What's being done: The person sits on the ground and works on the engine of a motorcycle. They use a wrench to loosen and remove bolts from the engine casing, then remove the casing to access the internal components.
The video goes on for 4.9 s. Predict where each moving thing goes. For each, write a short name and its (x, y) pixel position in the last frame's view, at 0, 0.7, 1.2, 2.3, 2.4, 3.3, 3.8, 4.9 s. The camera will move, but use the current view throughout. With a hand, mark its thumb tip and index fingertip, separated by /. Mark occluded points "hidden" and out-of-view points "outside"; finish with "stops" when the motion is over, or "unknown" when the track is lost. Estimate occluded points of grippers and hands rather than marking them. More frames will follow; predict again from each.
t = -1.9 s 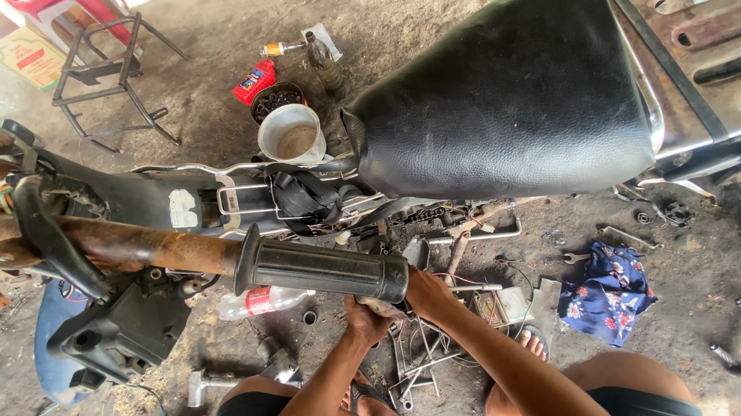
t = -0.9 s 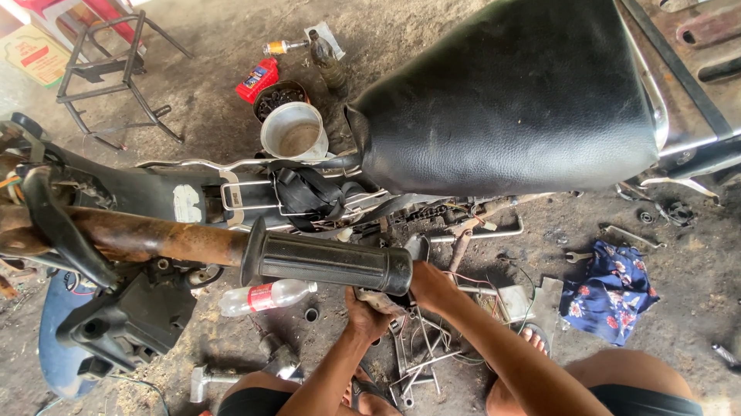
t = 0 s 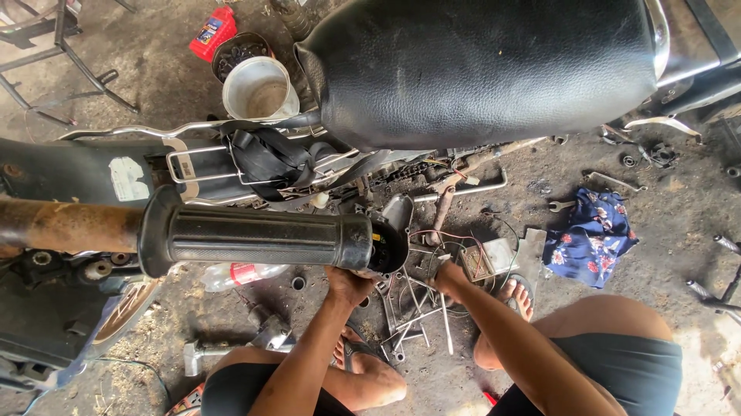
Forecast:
silver engine side cover: (388, 243) (390, 245) (388, 251) (383, 271) (383, 271) (388, 263) (392, 265) (397, 269)
left hand: (324, 244)/(368, 237) (327, 249)/(371, 237) (347, 255)/(373, 247) (346, 250)/(377, 249) (347, 252)/(377, 251) (346, 245)/(391, 240) (350, 246)/(392, 243) (371, 252)/(393, 246)
right hand: (426, 272)/(438, 267) (382, 258)/(371, 244) (386, 259)/(372, 255) (396, 269)/(369, 257) (393, 267)/(366, 254) (392, 264)/(380, 238) (395, 274)/(376, 217) (402, 267)/(382, 233)

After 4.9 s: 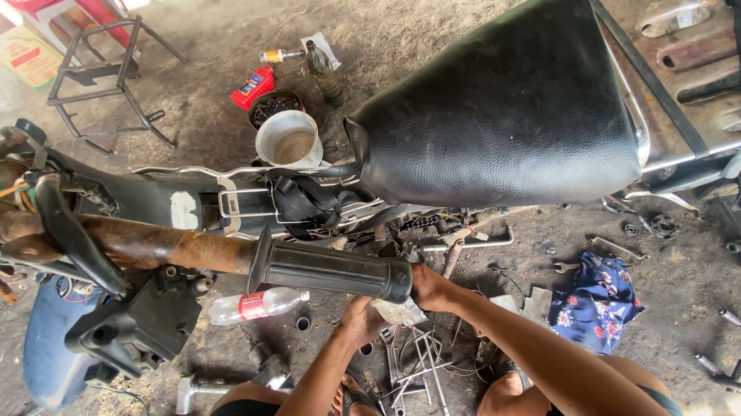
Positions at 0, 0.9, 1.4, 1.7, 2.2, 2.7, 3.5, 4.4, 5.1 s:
silver engine side cover: (399, 309) (401, 312) (403, 312) (403, 312) (407, 310) (404, 313) (414, 303) (394, 309) (413, 364)
left hand: (377, 289)/(398, 285) (385, 298)/(394, 298) (385, 297)/(395, 293) (384, 296)/(396, 292) (388, 296)/(397, 289) (387, 293)/(398, 295) (381, 284)/(387, 301) (359, 294)/(381, 289) (433, 365)/(402, 323)
right hand: (404, 307)/(387, 272) (387, 285)/(387, 276) (391, 294)/(388, 277) (394, 295)/(391, 276) (395, 294)/(395, 276) (399, 298)/(395, 273) (402, 292)/(402, 263) (401, 269)/(408, 258) (426, 236)/(415, 246)

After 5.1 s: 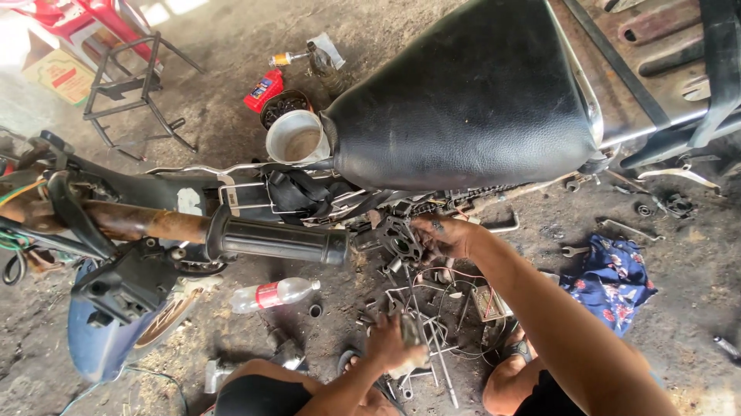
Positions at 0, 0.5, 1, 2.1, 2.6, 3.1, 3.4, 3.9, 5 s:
black stator plate with green and yellow coil: (399, 239) (383, 253) (367, 270) (366, 258) stops
left hand: (424, 345)/(396, 306) (429, 341)/(415, 311) (329, 261)/(364, 253) (324, 239)/(359, 232) stops
right hand: (407, 218)/(403, 230) (386, 236)/(383, 236) (372, 263)/(377, 251) (383, 252)/(385, 251) (387, 248)/(387, 245) (382, 259)/(379, 249) (384, 257)/(378, 247) (383, 253)/(379, 237) (368, 277)/(372, 266)

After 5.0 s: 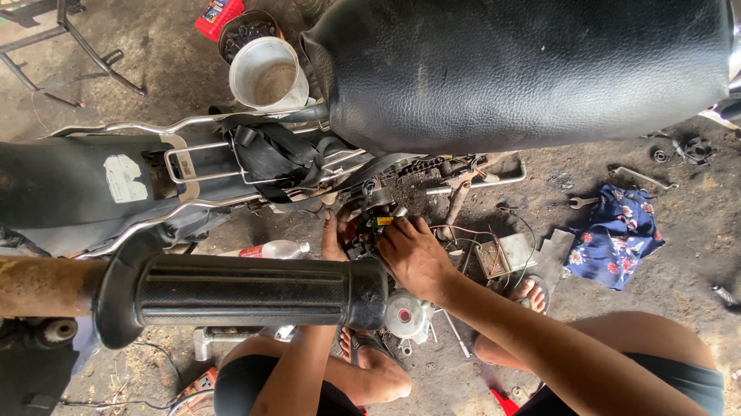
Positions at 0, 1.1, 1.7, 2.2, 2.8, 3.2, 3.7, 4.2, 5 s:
black stator plate with green and yellow coil: (374, 233) (374, 233) (393, 237) (396, 235) (399, 234) (397, 233) (400, 235) (397, 248) (383, 237)
left hand: (327, 211)/(361, 200) (330, 213)/(363, 203) (366, 230)/(379, 229) (398, 244)/(393, 230) (390, 254)/(388, 229) (398, 247)/(395, 229) (395, 246)/(388, 231) (372, 239)/(376, 230) (353, 226)/(358, 213)
right hand: (382, 257)/(385, 244) (395, 250)/(388, 243) (398, 208)/(396, 203) (398, 203)/(395, 201) (396, 199)/(390, 202) (398, 198)/(398, 197) (396, 197)/(395, 196) (407, 219)/(398, 215) (409, 248)/(402, 234)

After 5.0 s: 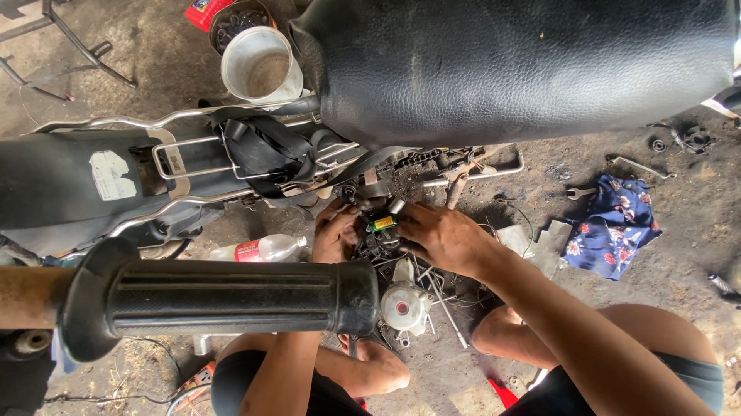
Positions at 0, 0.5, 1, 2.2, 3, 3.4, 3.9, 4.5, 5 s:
left hand: (349, 222)/(355, 209) (345, 251)/(338, 210) (340, 226)/(377, 206) (344, 228)/(370, 216) (340, 228)/(361, 221) (342, 227)/(362, 222) (343, 223)/(365, 216) (344, 233)/(366, 222) (360, 245)/(385, 208)
right hand: (406, 245)/(399, 230) (406, 213)/(403, 209) (403, 220)/(396, 213) (382, 248)/(374, 232) (388, 248)/(374, 236) (387, 250)/(370, 239) (382, 232)/(377, 216) (384, 240)/(380, 220) (408, 225)/(404, 204)

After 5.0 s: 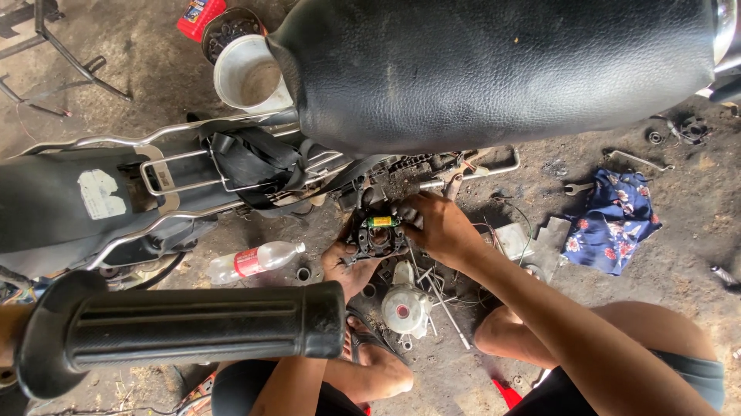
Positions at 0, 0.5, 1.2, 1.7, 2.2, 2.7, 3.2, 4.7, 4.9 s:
left hand: (353, 248)/(377, 210) (346, 250)/(375, 209) (341, 247)/(370, 213) (342, 242)/(374, 213) (352, 243)/(375, 207) (349, 242)/(371, 201) (349, 239)/(374, 200) (325, 217)/(372, 198) (324, 218)/(373, 202)
right hand: (400, 226)/(396, 204) (385, 231)/(383, 204) (373, 235)/(362, 209) (378, 247)/(363, 210) (373, 249)/(380, 196) (381, 246)/(384, 193) (400, 232)/(397, 223) (397, 297)/(416, 274) (397, 319)/(378, 283)

